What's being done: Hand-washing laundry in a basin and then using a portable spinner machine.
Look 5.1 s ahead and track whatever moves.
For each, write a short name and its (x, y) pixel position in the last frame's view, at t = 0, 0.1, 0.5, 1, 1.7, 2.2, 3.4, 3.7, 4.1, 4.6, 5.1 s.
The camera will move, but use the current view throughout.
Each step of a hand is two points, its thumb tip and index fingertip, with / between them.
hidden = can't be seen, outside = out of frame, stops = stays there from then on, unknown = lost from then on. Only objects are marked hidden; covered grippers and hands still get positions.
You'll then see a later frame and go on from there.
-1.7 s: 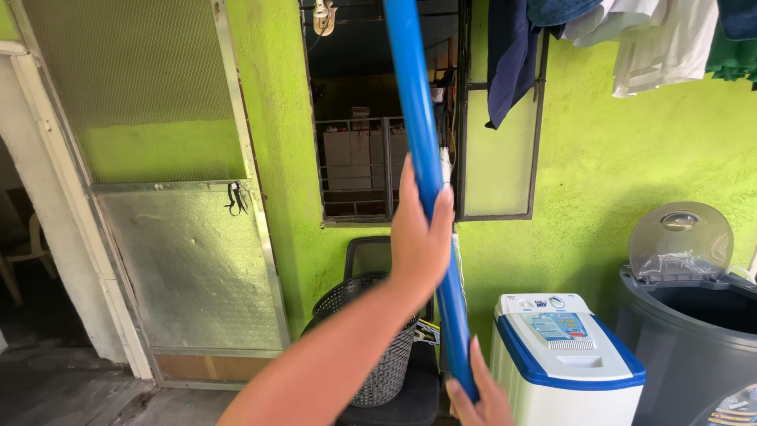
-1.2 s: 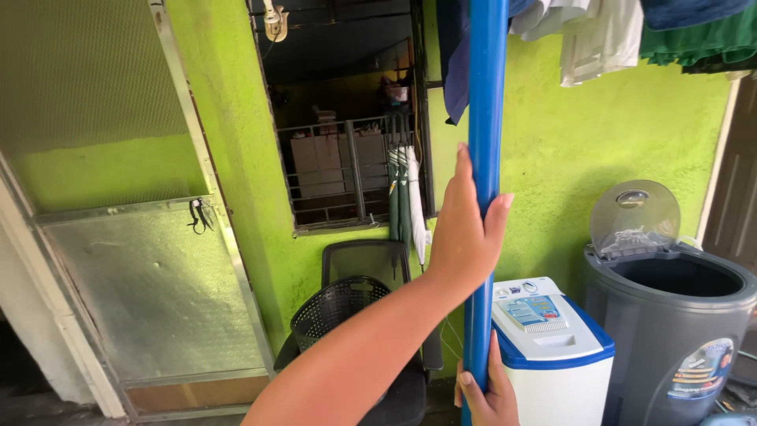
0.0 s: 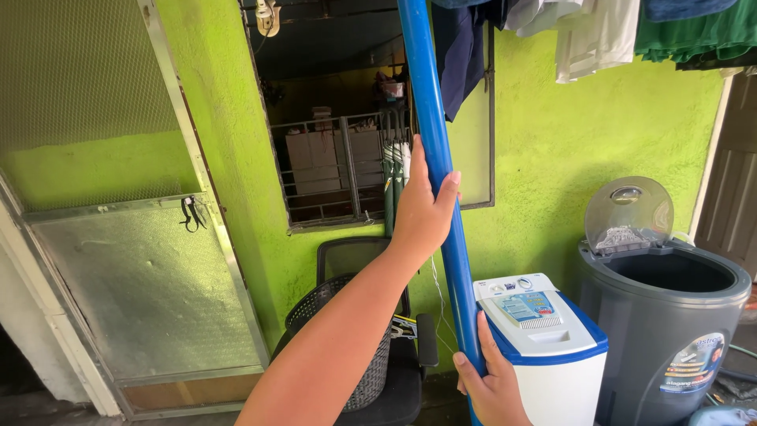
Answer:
long blue forked pole: (442, 178) (441, 179) (437, 180) (457, 170) (603, 156) (603, 143) outside (665, 180) (503, 186) (524, 183) (714, 168)
left hand: (456, 175)/(414, 138) (455, 179)/(414, 141) (453, 179)/(408, 138) (480, 161)/(427, 116) (659, 175)/(606, 125) (639, 139)/(603, 83) (543, 309)/(505, 276) (478, 332)/(443, 298) (418, 346)/(394, 319) (432, 361)/(413, 331) (510, 346)/(486, 311)
right hand: (459, 357)/(478, 313) (459, 360)/(480, 319) (452, 368)/(473, 321) (460, 346)/(481, 304) (586, 349)/(600, 308) (602, 287)/(599, 246) (735, 339)/outside (661, 381)/(669, 312) (538, 398)/(546, 340) (534, 356)/(554, 301) (712, 293)/(732, 243)

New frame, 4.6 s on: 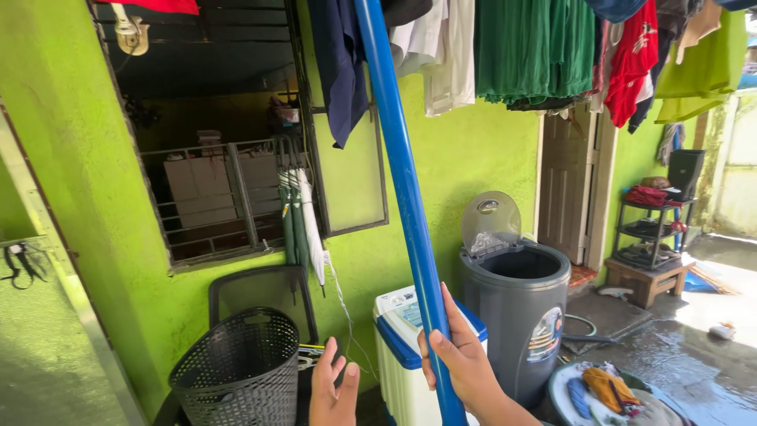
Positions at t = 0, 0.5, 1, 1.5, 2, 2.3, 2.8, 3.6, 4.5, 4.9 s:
long blue forked pole: (408, 195) (524, 176) (584, 154) (526, 180) (347, 204) (307, 208) (300, 213) (298, 205) (532, 181) (558, 193)
left hand: (351, 367)/(330, 344) (415, 334)/(393, 310) (433, 335)/(411, 311) (403, 342)/(382, 319) (350, 297)/(325, 260) (342, 235)/(315, 208) (341, 270)/(314, 239) (336, 256)/(313, 228) (556, 211)/(519, 178) (589, 234)/(557, 208)
right hand: (433, 333)/(442, 288) (535, 260)/(541, 226) (586, 225)/(596, 193) (524, 280)/(539, 243) (403, 347)/(397, 285) (356, 350)/(361, 286) (359, 379)/(366, 311) (352, 360)/(363, 302) (544, 290)/(544, 254) (563, 315)/(574, 278)

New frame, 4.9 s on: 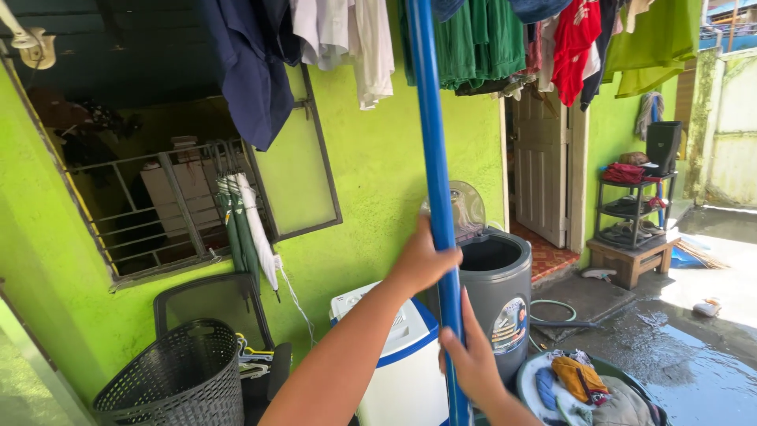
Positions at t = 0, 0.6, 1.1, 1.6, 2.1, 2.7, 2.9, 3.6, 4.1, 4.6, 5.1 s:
long blue forked pole: (439, 201) (299, 218) outside outside outside (46, 255) (137, 247) (337, 206) (393, 183) (313, 215) (45, 264)
left hand: (459, 246)/(437, 217) (343, 338)/(335, 320) (100, 395)/(89, 388) outside outside (62, 264)/(41, 243) (149, 260)/(123, 226) (347, 214)/(333, 189) (407, 187)/(393, 168) (326, 270)/(316, 254) (80, 279)/(75, 267)
right hand: (444, 331)/(465, 290) (353, 402)/(372, 362) outside/(188, 413) outside/(31, 409) outside/(89, 388) (90, 416)/(134, 345) (162, 400)/(202, 337) (342, 334)/(372, 286) (388, 303)/(419, 261) (339, 378)/(362, 327) (120, 409)/(143, 347)

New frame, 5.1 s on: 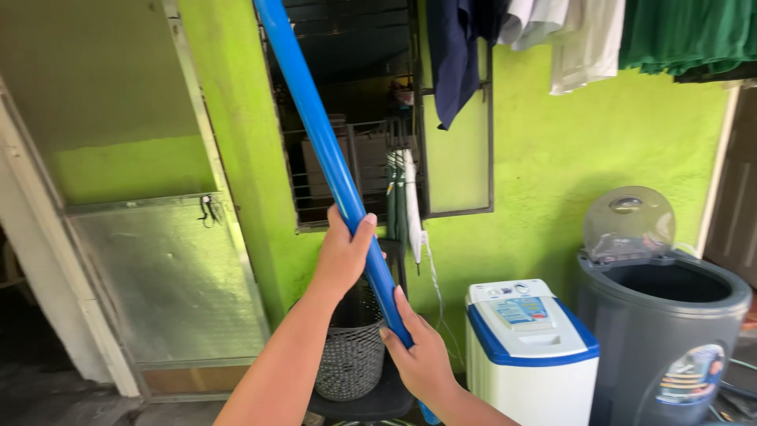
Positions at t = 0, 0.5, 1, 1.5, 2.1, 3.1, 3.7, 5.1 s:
long blue forked pole: (347, 201) (291, 192) (354, 193) (470, 196) (605, 193) (585, 188) (366, 197) (328, 206)
left hand: (374, 218)/(359, 208) (303, 186)/(297, 178) (370, 203)/(356, 185) (493, 213)/(465, 180) (641, 211)/(599, 166) (615, 199)/(563, 158) (375, 195)/(345, 166) (336, 208)/(306, 176)
right hand: (384, 331)/(399, 285) (318, 310)/(336, 261) (370, 321)/(392, 280) (470, 329)/(492, 291) (581, 330)/(607, 295) (581, 319)/(591, 280) (396, 364)/(393, 331) (350, 377)/(367, 316)

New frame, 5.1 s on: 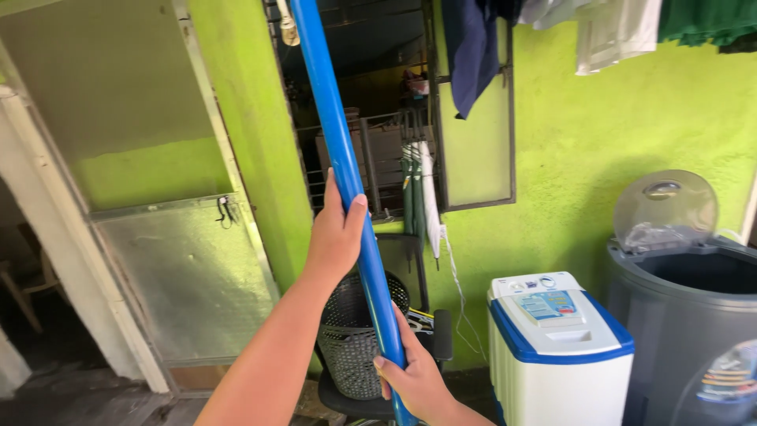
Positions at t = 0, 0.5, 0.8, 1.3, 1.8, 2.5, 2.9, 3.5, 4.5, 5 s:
long blue forked pole: (351, 195) (514, 188) (585, 180) (563, 194) (263, 230) (242, 208) (253, 207) (452, 205) (579, 244) (485, 317)
left hand: (360, 197)/(329, 166) (517, 194)/(484, 156) (581, 190)/(542, 152) (563, 324)/(526, 287) (336, 326)/(261, 284) (227, 418)/(207, 391) (245, 415)/(231, 390) (331, 383)/(327, 358) (545, 359)/(527, 320) (565, 323)/(541, 301)
right hand: (377, 363)/(392, 304) (495, 362)/(514, 308) (551, 360)/(569, 309) unknown

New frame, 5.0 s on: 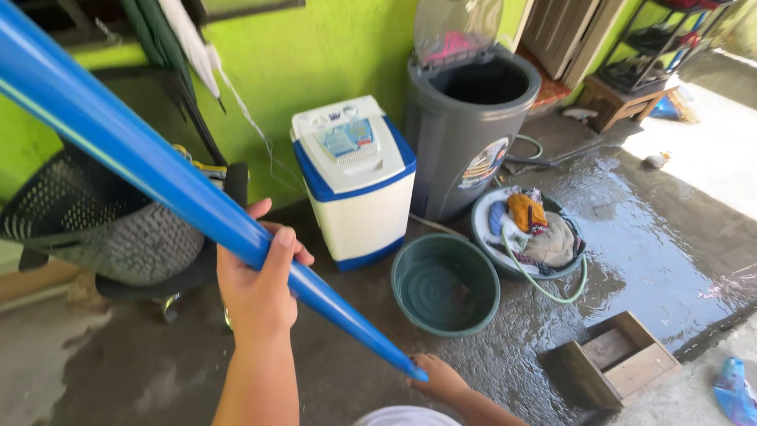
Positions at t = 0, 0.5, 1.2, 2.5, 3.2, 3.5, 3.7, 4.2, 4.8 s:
long blue forked pole: (219, 219) (240, 191) (243, 103) (286, 144) hidden hidden hidden hidden hidden
left hand: (290, 235)/(264, 204) (246, 164)/(234, 162) (252, 86)/(244, 80) (369, 158)/(352, 139) (515, 266)/(502, 245) (509, 267)/(492, 254) (529, 265)/(518, 253) (546, 270)/(537, 258) (544, 259)/(528, 255)
right hand: (408, 388)/(408, 367) (452, 385)/(453, 379) (371, 272)/(376, 270) (393, 191)/(389, 217) (598, 319)/(594, 314) (654, 355)/(653, 352) (658, 416)/(659, 420) (662, 375)/(657, 379) (693, 300)/(676, 295)

